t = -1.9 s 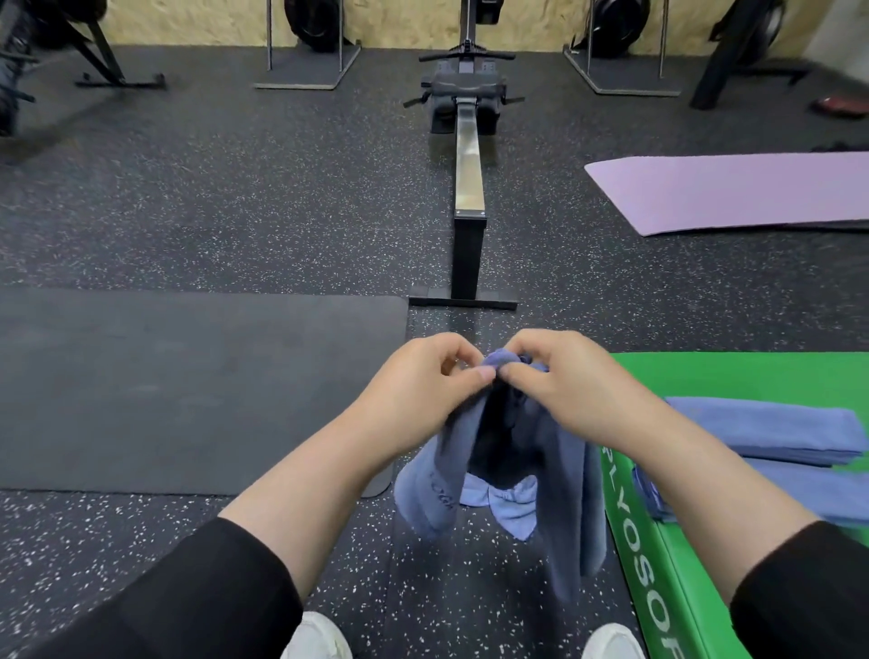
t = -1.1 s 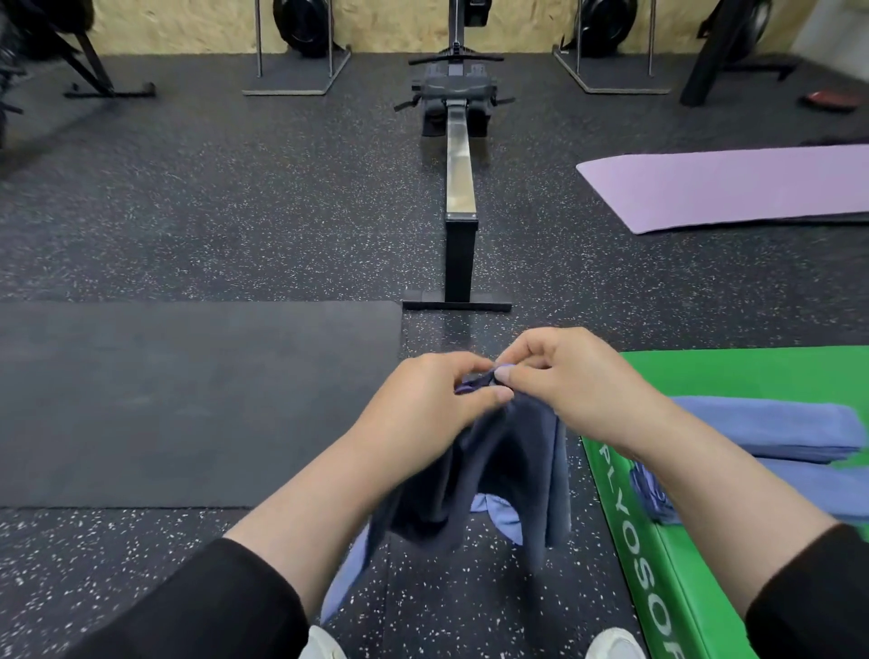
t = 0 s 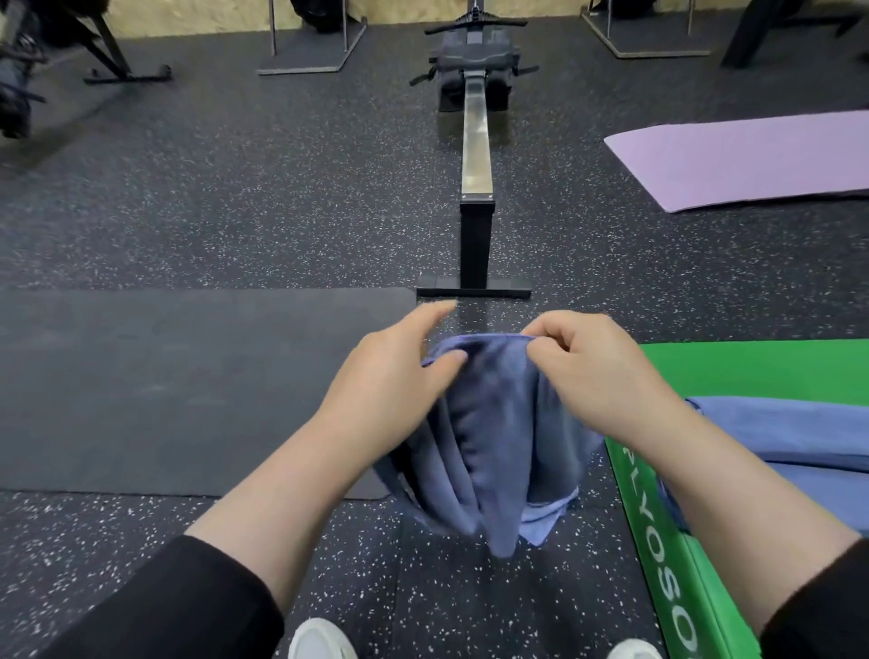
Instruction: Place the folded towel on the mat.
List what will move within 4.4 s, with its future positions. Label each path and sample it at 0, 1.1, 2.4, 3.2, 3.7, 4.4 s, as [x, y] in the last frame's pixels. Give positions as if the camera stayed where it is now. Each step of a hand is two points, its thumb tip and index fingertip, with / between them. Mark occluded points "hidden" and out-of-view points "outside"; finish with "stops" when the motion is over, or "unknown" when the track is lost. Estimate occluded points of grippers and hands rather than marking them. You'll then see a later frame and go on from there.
blue towel: [489, 435] [469, 409] [469, 440] [499, 459] [473, 427] [481, 489]
left hand: [460, 349]/[462, 315] [427, 332]/[423, 344] [481, 350]/[495, 342] [492, 421]/[451, 414] [373, 412]/[375, 426] [311, 419]/[326, 414]
right hand: [536, 347]/[522, 362] [514, 336]/[562, 375] [494, 371]/[465, 375] [543, 361]/[514, 378] [610, 327]/[566, 330] [668, 368]/[633, 373]

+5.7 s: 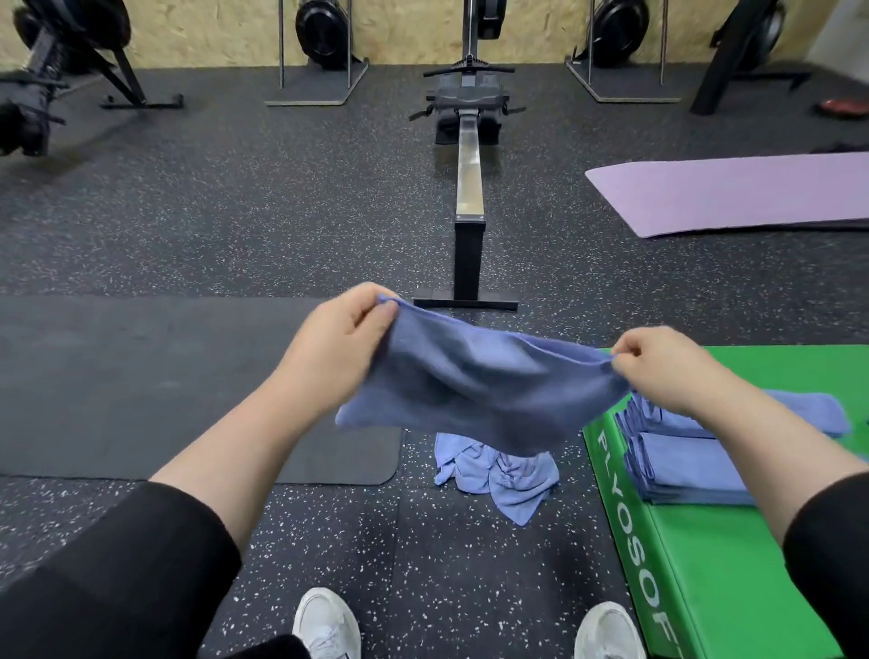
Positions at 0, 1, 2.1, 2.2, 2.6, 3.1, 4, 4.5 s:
blue towel: [486, 383] [499, 387] [475, 425] [470, 426] [478, 379] [487, 384] [473, 362] [490, 362]
left hand: [387, 304]/[402, 318] [370, 376]/[372, 391] [455, 346]/[457, 350] [471, 345]/[475, 347] [474, 348]/[491, 337] [479, 372]/[492, 322] [463, 332]/[439, 346] [479, 323]/[477, 347]
right hand: [622, 365]/[610, 372] [563, 308]/[568, 320] [509, 360]/[507, 383] [493, 355]/[480, 370] [488, 331]/[460, 349] [500, 345]/[486, 357] [491, 331]/[506, 343] [487, 317]/[513, 350]

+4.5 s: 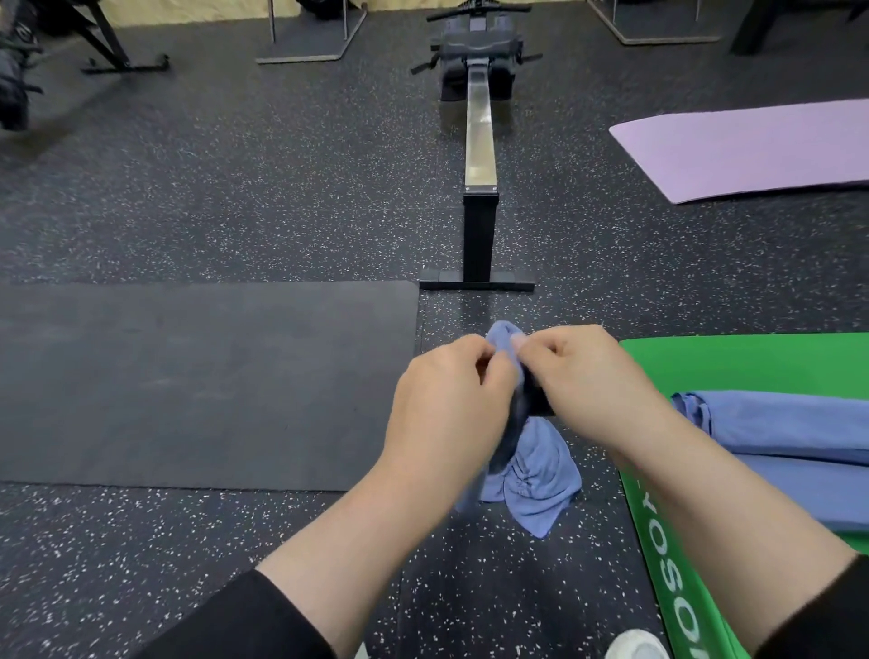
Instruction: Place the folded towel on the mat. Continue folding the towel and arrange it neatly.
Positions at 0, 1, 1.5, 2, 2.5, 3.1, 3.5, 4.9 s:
blue towel: [511, 401] [546, 394] [616, 410] [856, 448] [844, 505] [820, 492] [812, 489] [824, 488]
left hand: [496, 350]/[493, 383] [525, 467]/[520, 441] [493, 464]/[480, 453] [676, 418]/[665, 407] [706, 481]/[702, 451] [750, 540]/[742, 502] [747, 525]/[738, 472] [806, 523]/[801, 478]
right hand: [505, 338]/[540, 381] [611, 283]/[602, 274] [766, 315]/[773, 317] outside outside outside outside outside

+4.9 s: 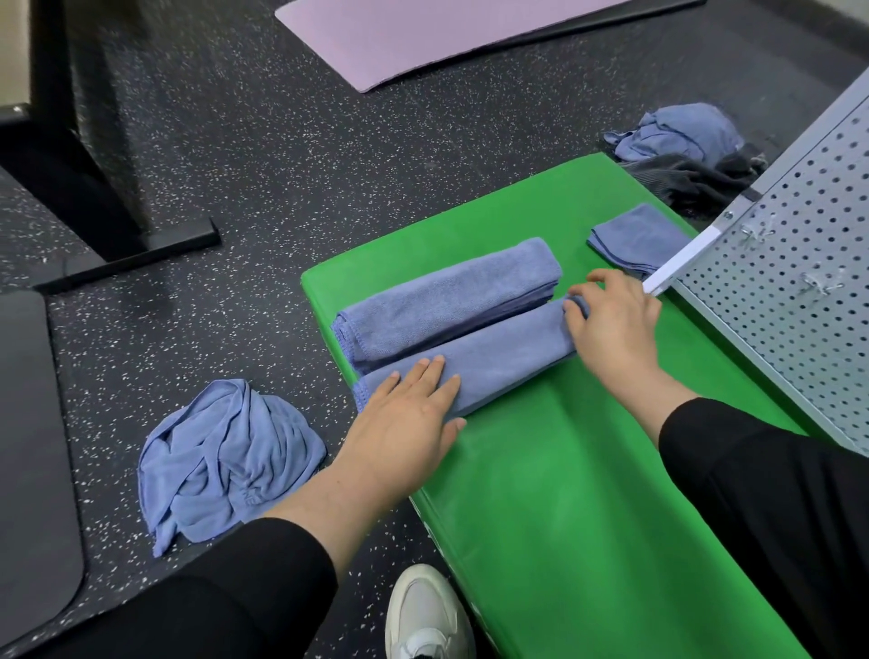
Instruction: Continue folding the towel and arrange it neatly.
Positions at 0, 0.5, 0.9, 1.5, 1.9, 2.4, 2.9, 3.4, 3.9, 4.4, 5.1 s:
blue towel: [228, 459] [228, 459] [228, 459] [174, 476] [72, 457] outside outside outside outside outside outside
left hand: [462, 411]/[457, 362] [282, 377]/[278, 366] [17, 513]/[1, 537] [36, 512]/[53, 511] outside outside outside outside outside outside outside
right hand: [574, 305]/[578, 301] [353, 301]/[354, 288] [203, 444]/[207, 429] [208, 444]/[221, 438] [128, 346]/[120, 352] unknown

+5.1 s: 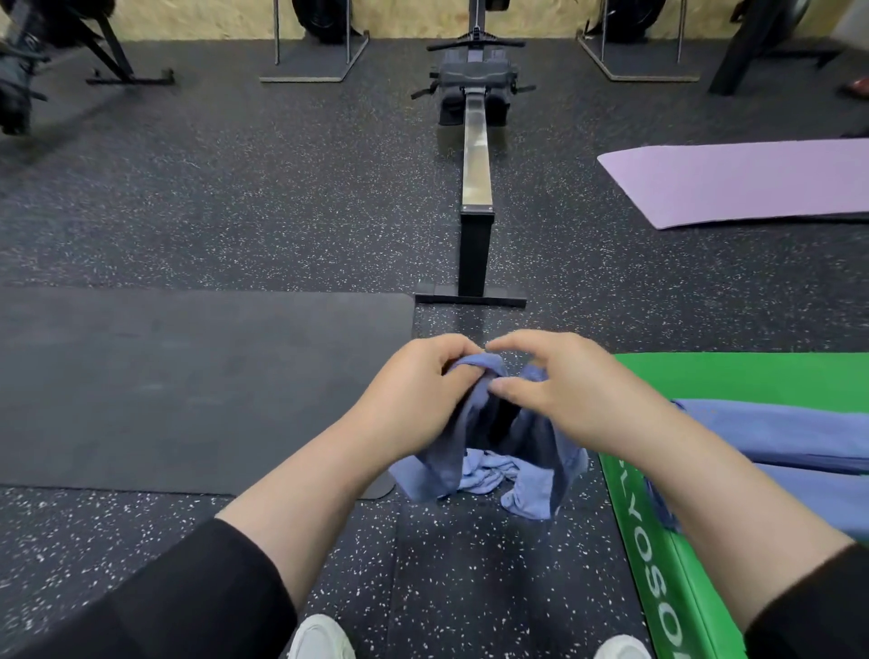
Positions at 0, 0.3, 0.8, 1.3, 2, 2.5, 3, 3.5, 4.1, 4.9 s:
blue towel: [496, 424] [499, 425] [499, 409] [499, 429] [506, 415] [530, 437] [516, 470] [544, 441] [498, 418] [482, 465]
left hand: [476, 363]/[494, 375] [433, 358]/[445, 361] [464, 326]/[474, 349] [500, 349]/[503, 358] [511, 385]/[547, 399] [519, 424]/[502, 408] [474, 467]/[448, 464] [383, 446]/[373, 461] [354, 362]/[354, 349] [522, 371]/[516, 375]
right hand: [491, 384]/[484, 353] [531, 348]/[541, 367] [528, 349]/[531, 328] [508, 375]/[481, 359] [521, 364]/[508, 359] [567, 355]/[534, 372] [621, 361]/[580, 374] [669, 350]/[620, 349] [663, 356]/[615, 349] [506, 421]/[503, 357]

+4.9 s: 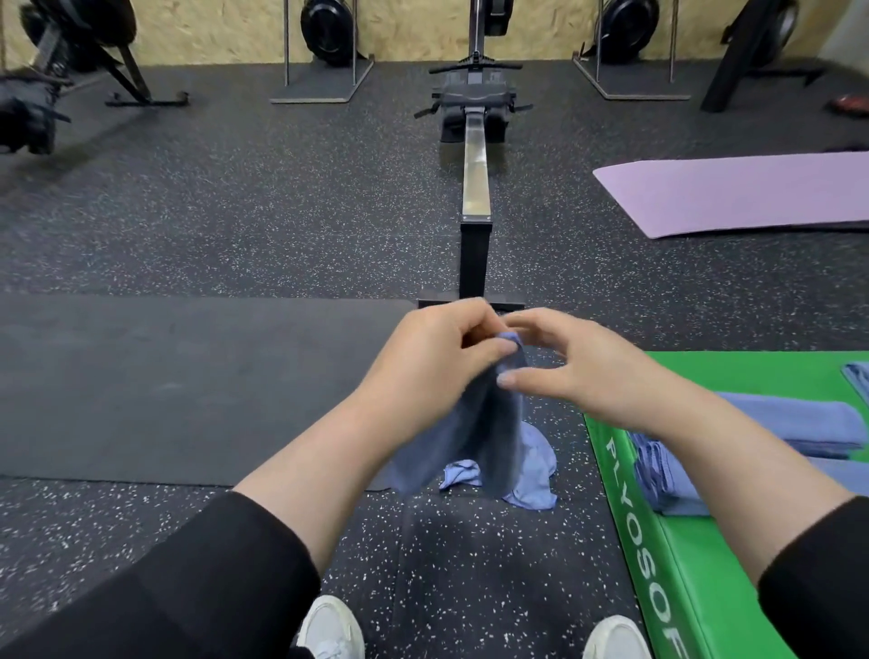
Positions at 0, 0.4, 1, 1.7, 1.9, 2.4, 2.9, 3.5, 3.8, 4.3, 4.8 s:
blue towel: [475, 421] [489, 417] [486, 397] [485, 396] [483, 408] [470, 344] [486, 388] [523, 399] [494, 380] [496, 379] [495, 395]
left hand: [508, 343]/[503, 346] [466, 362]/[452, 388] [356, 372]/[350, 394] [378, 317]/[380, 360] [444, 328]/[445, 349] [473, 323]/[478, 330] [469, 332]/[464, 319] [477, 398]/[460, 393] [458, 351]/[445, 343] [476, 357]/[464, 331] [480, 348]/[466, 368]
right hand: [495, 387]/[494, 336] [477, 355]/[482, 354] [566, 324]/[567, 335] [560, 314]/[586, 361] [531, 348]/[533, 374] [486, 332]/[453, 339] [511, 340]/[516, 355] [544, 345]/[529, 360] [542, 340]/[543, 357] [530, 327]/[528, 339] [508, 333]/[519, 352]

